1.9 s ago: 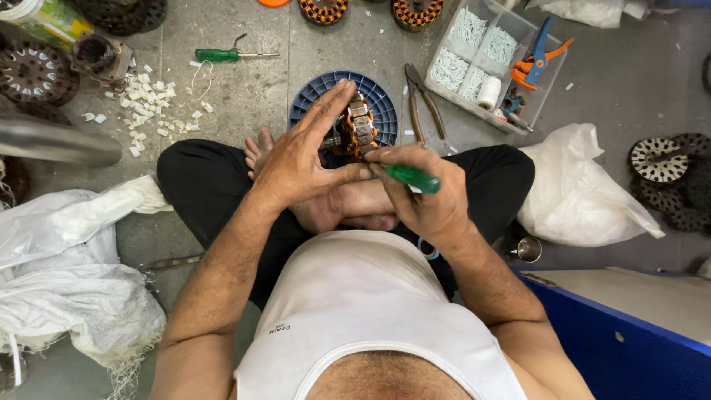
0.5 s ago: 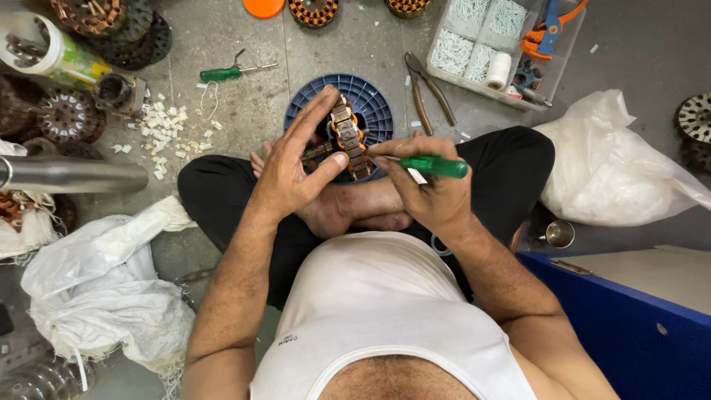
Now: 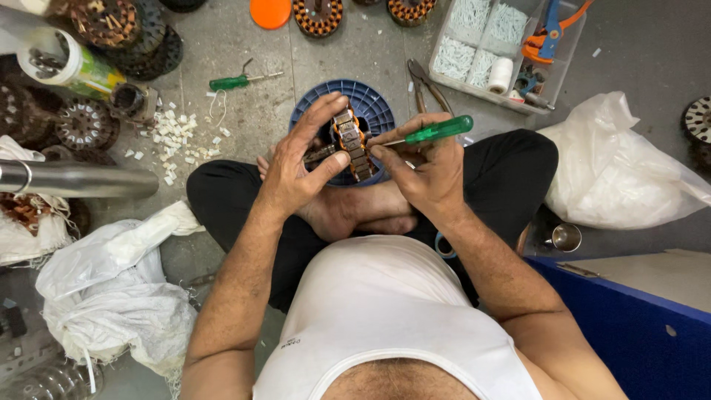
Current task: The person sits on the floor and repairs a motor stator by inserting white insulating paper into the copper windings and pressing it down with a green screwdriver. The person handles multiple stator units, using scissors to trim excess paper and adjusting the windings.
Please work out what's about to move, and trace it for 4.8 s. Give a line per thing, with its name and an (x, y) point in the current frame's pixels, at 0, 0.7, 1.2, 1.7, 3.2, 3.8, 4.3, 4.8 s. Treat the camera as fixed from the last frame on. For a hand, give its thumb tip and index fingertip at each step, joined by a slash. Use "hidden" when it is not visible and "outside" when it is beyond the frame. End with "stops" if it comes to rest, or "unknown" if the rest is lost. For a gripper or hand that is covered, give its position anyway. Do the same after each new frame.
copper-wound motor stator: (351, 142) (348, 144) (344, 135) (341, 128) (343, 144) stops
green-handled screwdriver: (422, 134) (401, 171) (273, 178) (207, 199) (165, 169) (255, 155) (263, 152) (269, 144)
left hand: (346, 161)/(340, 104) (342, 162)/(338, 105) (354, 182)/(332, 102) (361, 187)/(332, 102) (358, 190)/(337, 155) (355, 189)/(336, 160) stops
right hand: (379, 149)/(405, 127) (376, 160)/(397, 159) (373, 157)/(383, 137) (337, 161)/(336, 145) (370, 139)/(379, 118) (360, 146)/(371, 128) (371, 136)/(386, 116) (370, 135)/(388, 108)

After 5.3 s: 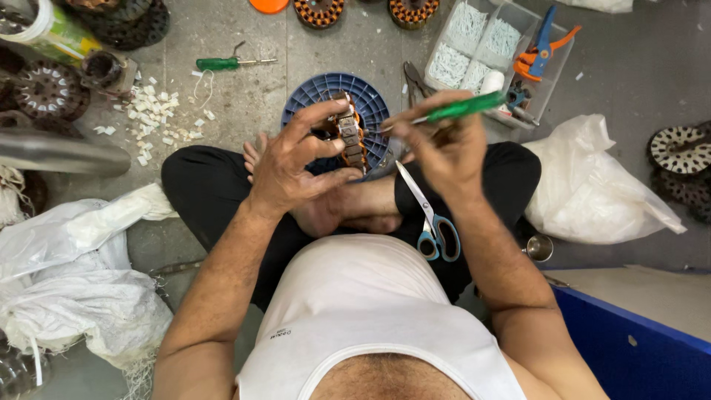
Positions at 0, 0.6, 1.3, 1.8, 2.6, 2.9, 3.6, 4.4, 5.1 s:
copper-wound motor stator: (349, 136) (356, 134) (356, 134) (356, 134) (356, 134) (356, 134) (370, 134) (367, 139) (364, 140)
small white insulating paper piece: hidden hidden hidden (403, 187) (382, 219) (386, 207) (388, 146) (381, 148) (379, 146)
left hand: (360, 181)/(343, 149) (371, 208)/(348, 177) (349, 385)/(369, 373) (382, 222)/(379, 202) (378, 226)/(376, 218) (376, 216)/(374, 209) (360, 155)/(358, 108) (359, 158)/(359, 116) (357, 157)/(357, 116)
right hand: (403, 120)/(421, 98) (433, 108)/(441, 100) (414, 130)/(418, 118) (412, 194)/(417, 187) (393, 227)/(393, 217) (392, 218)/(394, 203) (394, 157)/(398, 145) (392, 159)/(392, 144) (389, 148)/(388, 135)

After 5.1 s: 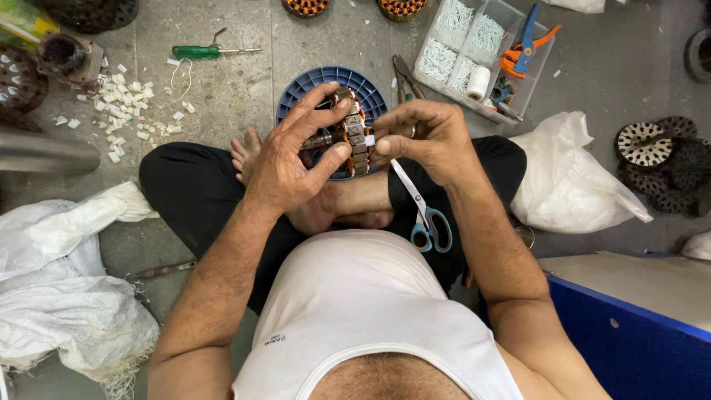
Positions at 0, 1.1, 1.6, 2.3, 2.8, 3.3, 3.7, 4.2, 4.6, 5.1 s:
copper-wound motor stator: (355, 133) (355, 134) (351, 133) (351, 129) (353, 132) (353, 135) (354, 127) (354, 116) (355, 132) (353, 133)
green-handled screwdriver: (409, 97) (409, 97) (409, 97) (409, 117) (427, 105) (357, 197) (267, 247) (268, 211) (433, 192) (454, 183)
left hand: (348, 150)/(348, 108) (344, 154)/(345, 112) (354, 191)/(331, 94) (361, 181)/(333, 90) (345, 163)/(337, 92) (345, 170)/(334, 89) (350, 172)/(334, 90) (337, 159)/(343, 87) (347, 162)/(345, 89) (345, 154)/(347, 92)
right hand: (380, 142)/(378, 129) (366, 139)/(383, 124) (415, 121)/(423, 112) (411, 134)/(422, 122) (417, 117)/(429, 98) (389, 157)/(418, 135) (365, 169)/(385, 150) (336, 192)/(325, 152) (395, 156)/(421, 136) (381, 153)/(410, 141)

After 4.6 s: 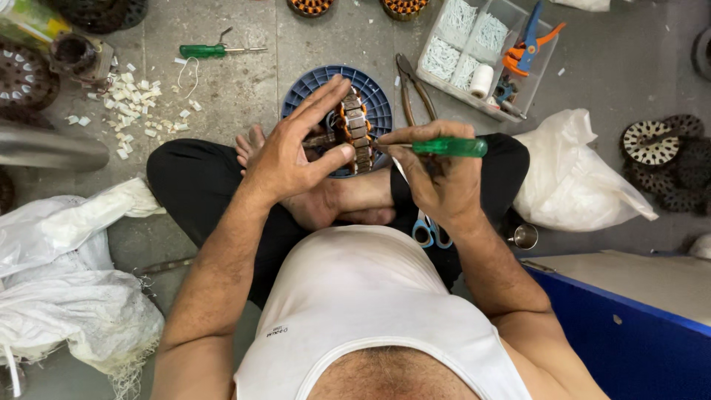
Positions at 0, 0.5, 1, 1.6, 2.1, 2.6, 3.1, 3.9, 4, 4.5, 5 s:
copper-wound motor stator: (355, 129) (357, 129) (352, 132) (353, 129) (349, 131) (330, 144) (353, 127) stops
green-handled screwdriver: (431, 147) (420, 153) (434, 155) (428, 161) (396, 132) (329, 136) (426, 112) (412, 115) (419, 113) (424, 108) (428, 93)
left hand: (349, 157)/(345, 85) (346, 148)/(347, 87) (341, 148)/(345, 91) (345, 152)/(342, 86) (365, 179)/(343, 89) (362, 176)/(341, 92) (365, 173)/(342, 107) (364, 173)/(353, 138) (363, 174)/(355, 137) (362, 174)/(349, 143) (360, 179)/(352, 140)
right hand: (396, 149)/(421, 129) (382, 147)/(410, 134) (388, 150)/(419, 142) (388, 151)/(414, 143) (365, 138)/(389, 116) (337, 139)/(330, 115) (382, 125)/(407, 95) (376, 126)/(397, 106) (378, 124)/(402, 106) (382, 122)/(408, 97) (385, 117)/(410, 83)

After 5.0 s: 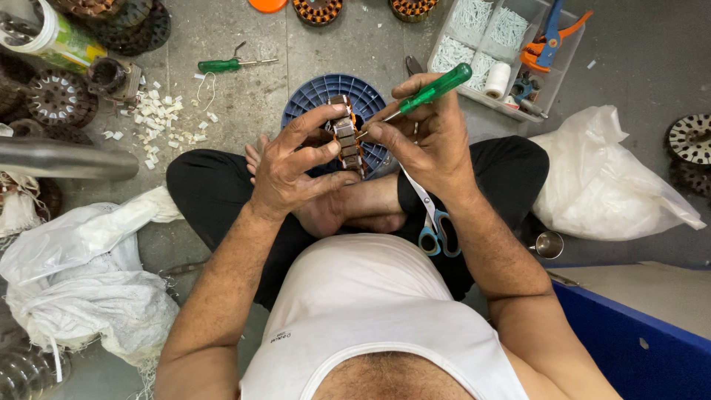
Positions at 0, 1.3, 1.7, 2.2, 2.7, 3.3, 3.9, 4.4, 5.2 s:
copper-wound motor stator: (347, 137) (345, 136) (345, 142) (354, 148) (361, 147) stops
green-handled screwdriver: (417, 101) hidden (455, 116) stops
small white insulating paper piece: hidden hidden hidden hidden hidden (413, 171) (389, 215) (381, 227) (380, 209)
left hand: (357, 187)/(344, 150) (359, 197)/(333, 105) (362, 195)/(337, 106) (363, 201)/(350, 109) (366, 202)/(351, 105) (375, 209)/(360, 169) (381, 224)/(382, 209) (376, 231)/(374, 217) (374, 220)/(370, 216)
right hand: (379, 126)/(400, 91) (452, 108)/(455, 91) (411, 91)/(410, 85) (416, 102)/(419, 101) (414, 102)/(419, 99) (429, 172)/(425, 162) (397, 224)/(397, 206) (392, 236)/(392, 219) (389, 217)/(389, 200)

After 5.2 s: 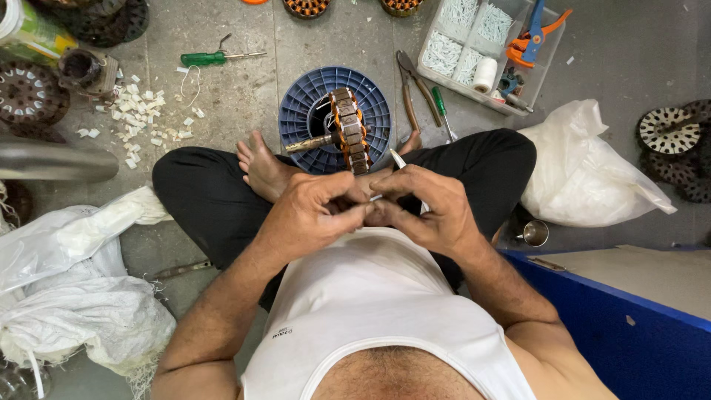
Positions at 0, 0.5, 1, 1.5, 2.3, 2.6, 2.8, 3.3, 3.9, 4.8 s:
small white insulating paper piece: (374, 198) (376, 142) (373, 141) (370, 140) (368, 139) (367, 143) (369, 142) (367, 143) (365, 142) (361, 145)
left hand: (369, 209)/(364, 205) (349, 151)/(343, 99) (348, 149)/(343, 101) (348, 150)/(344, 102) (351, 152)/(345, 104) (350, 152)/(347, 108) (348, 152)/(344, 107) (348, 157)/(346, 109) (346, 156)/(341, 110) (350, 173)/(338, 111)
right hand: (383, 207)/(384, 188) (381, 152)/(386, 134) (377, 151)/(381, 138) (377, 149)/(379, 137) (379, 148)/(378, 134) (369, 145)/(371, 135) (375, 149)/(375, 133) (370, 148)/(372, 138) stops

